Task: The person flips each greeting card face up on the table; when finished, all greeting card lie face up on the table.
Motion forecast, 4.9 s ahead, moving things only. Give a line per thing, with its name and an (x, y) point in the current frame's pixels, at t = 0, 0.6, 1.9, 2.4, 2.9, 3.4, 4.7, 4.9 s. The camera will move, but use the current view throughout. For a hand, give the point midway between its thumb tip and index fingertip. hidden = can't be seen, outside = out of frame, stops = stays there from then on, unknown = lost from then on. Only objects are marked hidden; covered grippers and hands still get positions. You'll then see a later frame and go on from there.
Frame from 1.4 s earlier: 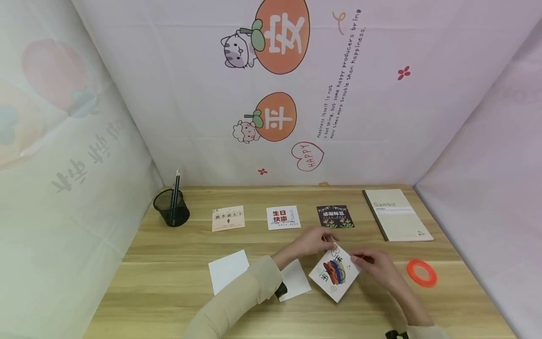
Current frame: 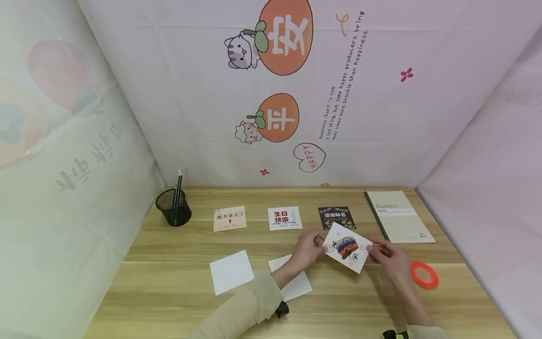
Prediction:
left hand: (331, 244) (333, 260) (338, 264) (319, 264) (296, 281) (293, 283) (295, 285) (296, 288)
right hand: (374, 242) (372, 244) (368, 244) (355, 240) (324, 251) (300, 254) (304, 257) (307, 257)

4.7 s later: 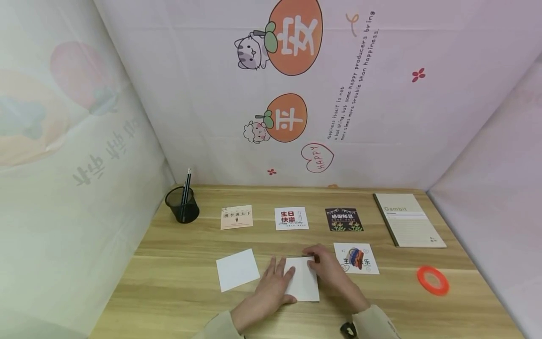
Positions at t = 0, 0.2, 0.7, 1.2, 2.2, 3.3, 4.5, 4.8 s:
white Happy Birthday greeting card: (302, 280) (302, 281) (303, 279) (302, 268) (298, 255) stops
left hand: (300, 286) (301, 288) (300, 287) (292, 275) (285, 258) (283, 251) (290, 264) (291, 263)
right hand: (310, 258) (313, 257) (318, 260) (324, 257) (322, 250) (320, 246) stops

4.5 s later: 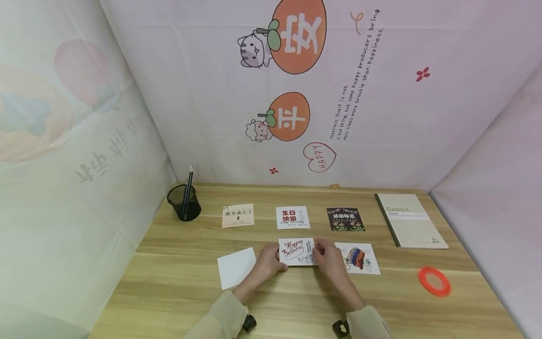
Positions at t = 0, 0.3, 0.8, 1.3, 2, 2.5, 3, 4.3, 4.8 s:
left hand: (291, 263) (292, 262) (292, 261) (269, 251) (237, 269) (236, 277) stops
right hand: (320, 245) (318, 247) (318, 249) (308, 248) (276, 259) (256, 264) (255, 264) (257, 268) (255, 269)

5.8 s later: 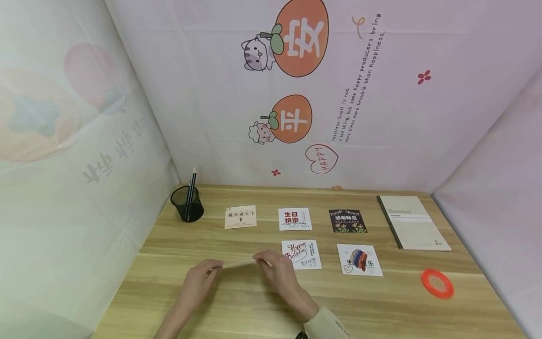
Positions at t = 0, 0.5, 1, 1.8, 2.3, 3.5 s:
white greeting card with red Chinese calligraphy: (239, 263) (241, 258) (242, 255) (240, 256) (239, 251) (239, 251)
right hand: (261, 260) (264, 256) (267, 248) (265, 246) (263, 242) (257, 241)

